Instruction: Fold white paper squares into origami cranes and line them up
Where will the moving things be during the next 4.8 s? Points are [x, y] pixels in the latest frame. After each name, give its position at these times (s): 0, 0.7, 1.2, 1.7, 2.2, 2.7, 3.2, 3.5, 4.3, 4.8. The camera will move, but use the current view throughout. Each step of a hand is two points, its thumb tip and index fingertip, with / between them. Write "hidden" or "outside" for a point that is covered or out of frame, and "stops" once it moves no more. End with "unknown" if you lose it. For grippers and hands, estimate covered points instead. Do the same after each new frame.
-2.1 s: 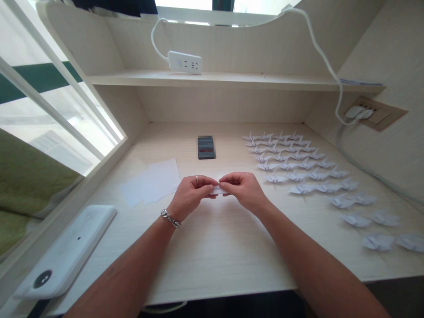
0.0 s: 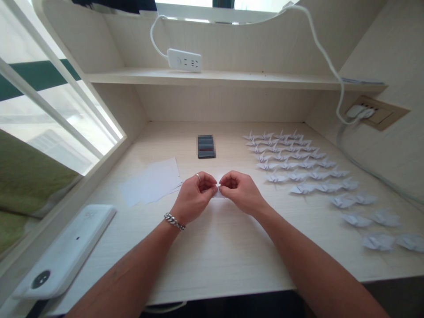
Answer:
partly folded white paper crane: [218, 190] [218, 190] [218, 189] [218, 187] [218, 181] [215, 177] [216, 180] [216, 183] [220, 189] [219, 189]
left hand: [219, 188]/[215, 185] [219, 190]/[216, 186] [218, 189]/[216, 184] [214, 189]/[213, 183] [214, 182]/[210, 179] [218, 183]/[218, 180] [212, 179]/[206, 172] [217, 184]/[217, 183] [216, 188]/[217, 188] [219, 189]/[217, 186]
right hand: [221, 188]/[219, 185] [220, 189]/[219, 184] [223, 187]/[222, 184] [223, 184]/[221, 178] [230, 174]/[228, 171] [216, 183]/[212, 177] [222, 179]/[219, 180] [220, 183]/[217, 183] [219, 184]/[219, 186] [220, 187]/[217, 187]

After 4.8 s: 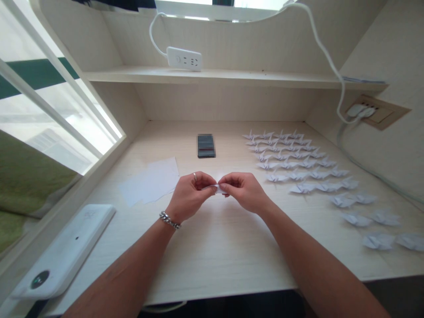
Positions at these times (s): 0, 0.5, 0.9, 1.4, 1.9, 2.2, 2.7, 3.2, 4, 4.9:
right hand: [220, 186]/[217, 187] [221, 187]/[217, 188] [219, 185]/[217, 183] [222, 185]/[221, 191] [225, 190]/[221, 195] [229, 187]/[225, 192] [223, 193]/[222, 199] [225, 189]/[224, 194] [220, 183]/[217, 183] [220, 182]/[219, 182]

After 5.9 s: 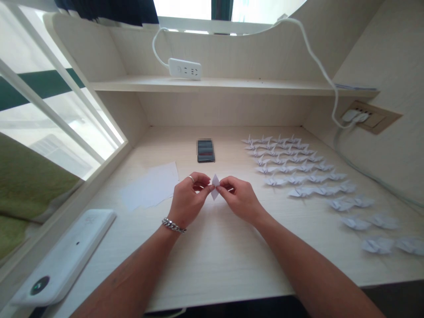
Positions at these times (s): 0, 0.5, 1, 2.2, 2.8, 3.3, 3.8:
partly folded white paper crane: [215, 186] [215, 185] [215, 185] [222, 175] [219, 180] [216, 186] [215, 189]
left hand: [215, 186]/[211, 182] [214, 186]/[214, 187] [214, 188]/[216, 190] [220, 190]/[229, 184] [218, 185]/[219, 183] [217, 184]/[214, 187] [216, 186]/[214, 190]
right hand: [218, 188]/[217, 189] [218, 187]/[216, 188] [217, 188]/[215, 188] [222, 178]/[221, 177] [219, 181]/[219, 180] [217, 185]/[216, 184] [215, 187]/[216, 186]

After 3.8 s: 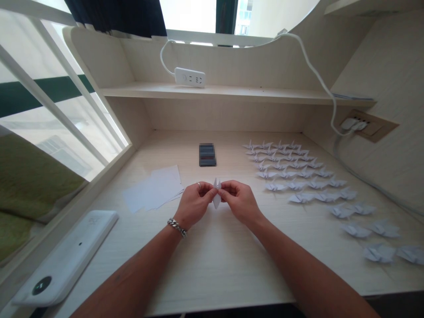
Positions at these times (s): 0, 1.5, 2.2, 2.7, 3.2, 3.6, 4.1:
partly folded white paper crane: [217, 193] [220, 196] [220, 199] [219, 200] [217, 203] [213, 185] [218, 188]
left hand: [218, 190]/[215, 194] [223, 191]/[219, 197] [224, 192]/[222, 197] [225, 195]/[222, 205] [225, 198]/[217, 207] [216, 186]/[212, 187] [221, 192]/[215, 185]

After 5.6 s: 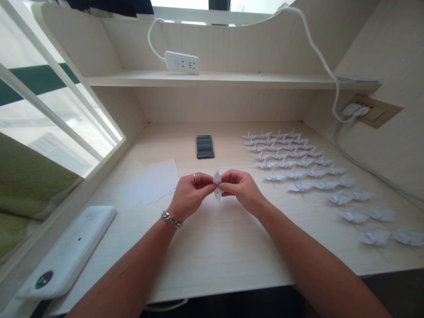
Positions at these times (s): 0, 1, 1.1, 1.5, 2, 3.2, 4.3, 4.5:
left hand: [219, 186]/[217, 183] [217, 183]/[215, 183] [217, 183]/[215, 182] [217, 184]/[215, 183] [216, 181]/[216, 183] [215, 182]/[208, 178] [217, 180]/[212, 179] [216, 182]/[214, 184]

